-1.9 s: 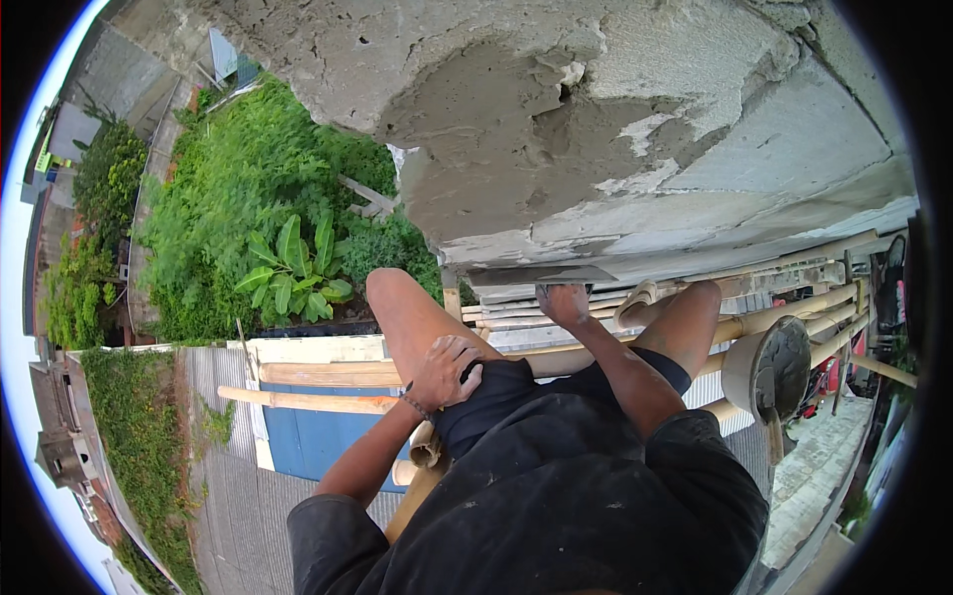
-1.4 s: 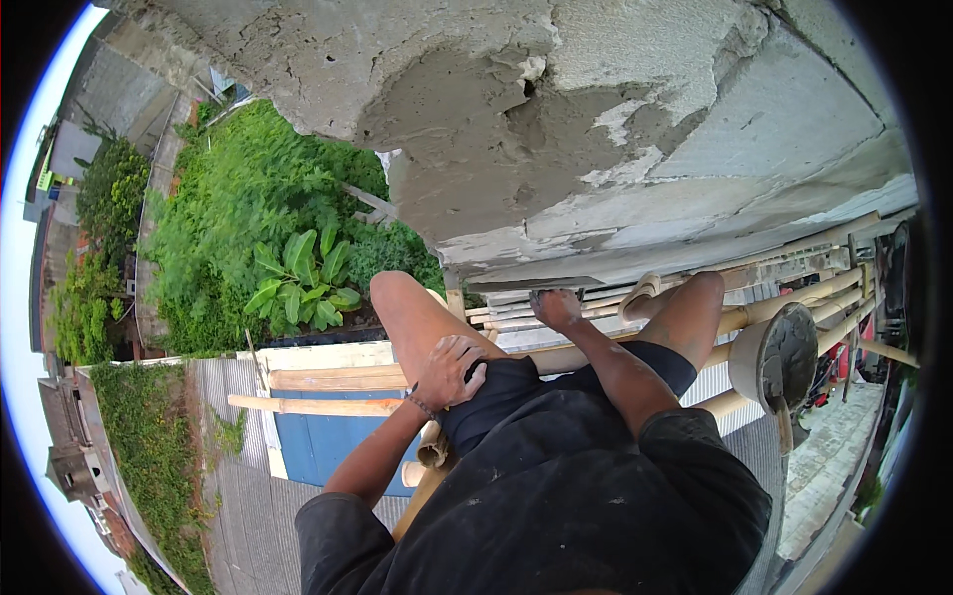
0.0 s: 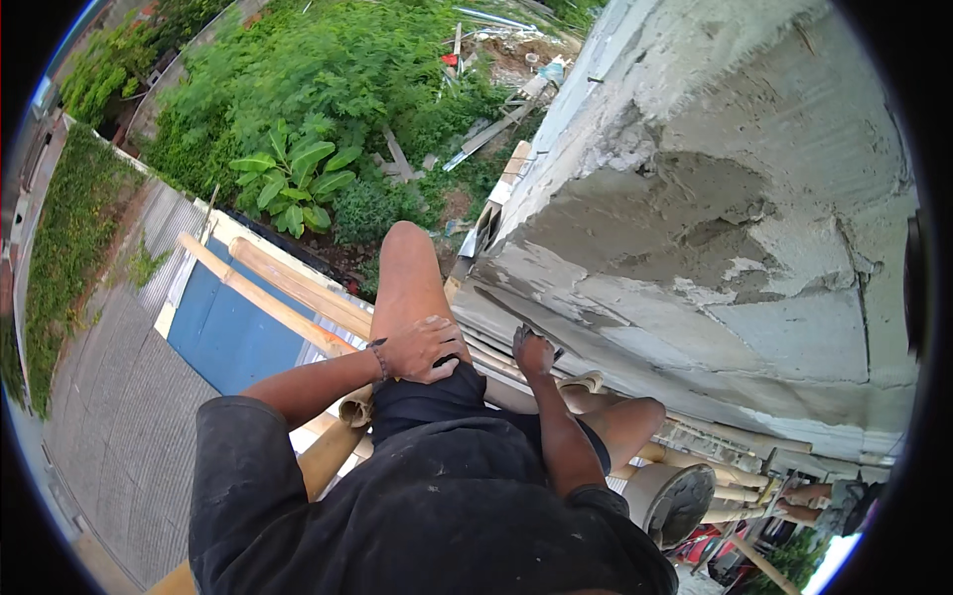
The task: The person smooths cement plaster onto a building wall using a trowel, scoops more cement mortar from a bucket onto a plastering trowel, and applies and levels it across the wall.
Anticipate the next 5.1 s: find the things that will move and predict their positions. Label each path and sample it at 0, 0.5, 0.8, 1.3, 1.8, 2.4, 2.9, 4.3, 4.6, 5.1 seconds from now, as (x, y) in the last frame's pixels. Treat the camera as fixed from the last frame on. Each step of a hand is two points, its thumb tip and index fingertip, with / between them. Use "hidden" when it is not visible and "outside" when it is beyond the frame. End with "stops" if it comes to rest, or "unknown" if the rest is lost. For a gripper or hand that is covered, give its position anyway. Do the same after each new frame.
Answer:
rectangular steel plastering trowel: (518, 318) (513, 309) (528, 313) (525, 324) (524, 310) (537, 330) (523, 326) (574, 316) (568, 348) (545, 319)
right hand: (517, 331)/(526, 340) (517, 321)/(525, 332) (529, 319)/(540, 324) (524, 333)/(534, 346) (519, 320)/(529, 331) (533, 340)/(544, 348) (520, 342)/(531, 356) (572, 338)/(582, 334) (566, 359)/(576, 354) (538, 331)/(545, 341)

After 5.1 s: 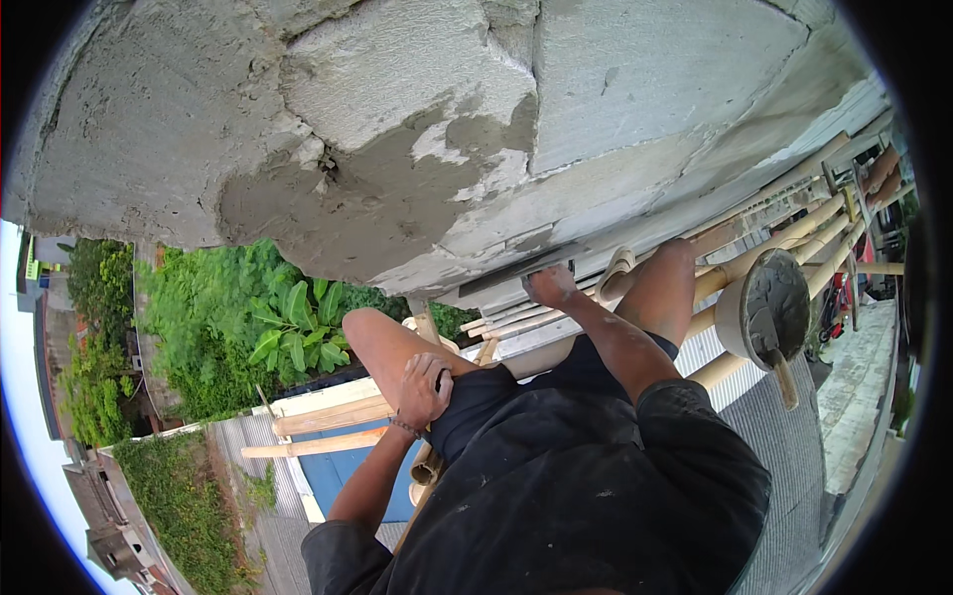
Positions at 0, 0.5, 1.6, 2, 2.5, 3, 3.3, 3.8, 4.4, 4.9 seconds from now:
rectangular steel plastering trowel: (521, 269) (575, 213) (633, 78) hidden (620, 89) hidden hidden hidden hidden (868, 105)
right hand: (525, 282)/(539, 284) (581, 233)/(600, 234) (665, 131)/(687, 126) (807, 38)/(818, 47) (670, 129)/(699, 127) unknown

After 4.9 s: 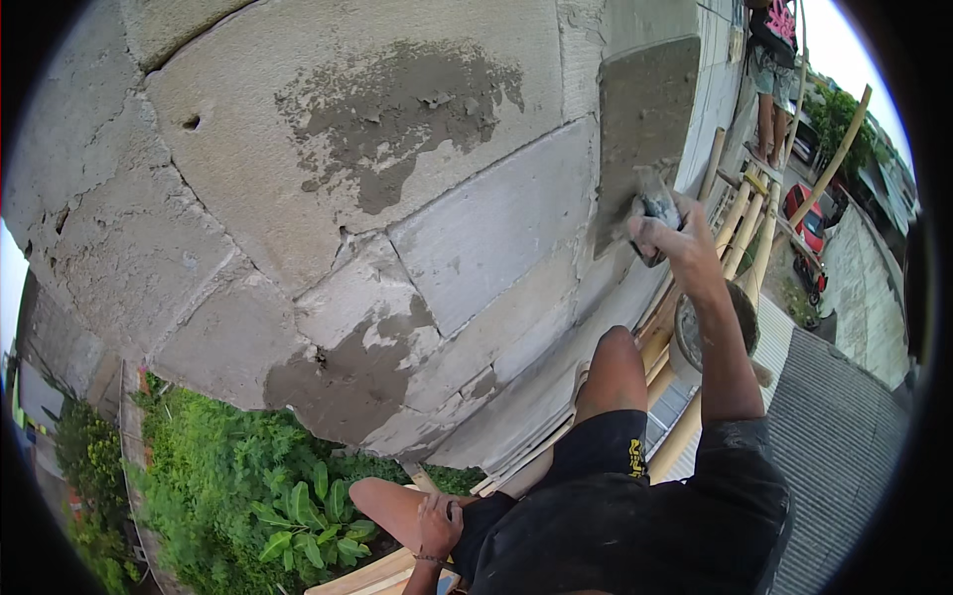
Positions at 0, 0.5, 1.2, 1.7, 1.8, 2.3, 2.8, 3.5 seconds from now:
rectangular steel plastering trowel: (645, 134) (548, 374) (474, 451) (498, 454) (515, 443) (578, 407) (581, 399) (595, 408)
small wooden-handled mortar trowel: (731, 353) (731, 353) (731, 353) (731, 353) (731, 353) (729, 351) (743, 313) (722, 334)
left hand: (457, 505)/(455, 501) (532, 453)/(523, 434) (507, 457)/(505, 460) (519, 471)/(513, 465) (537, 462)/(534, 454) (587, 428)/(590, 411) (597, 424)/(595, 412) (600, 426)/(604, 412)
right hand: (633, 220)/(637, 221) (537, 391)/(534, 407) (494, 476)/(492, 446) (748, 320)/(764, 316) (760, 335)/(779, 328) (732, 368)/(745, 372) (758, 331)/(759, 328) (722, 344)/(730, 359)

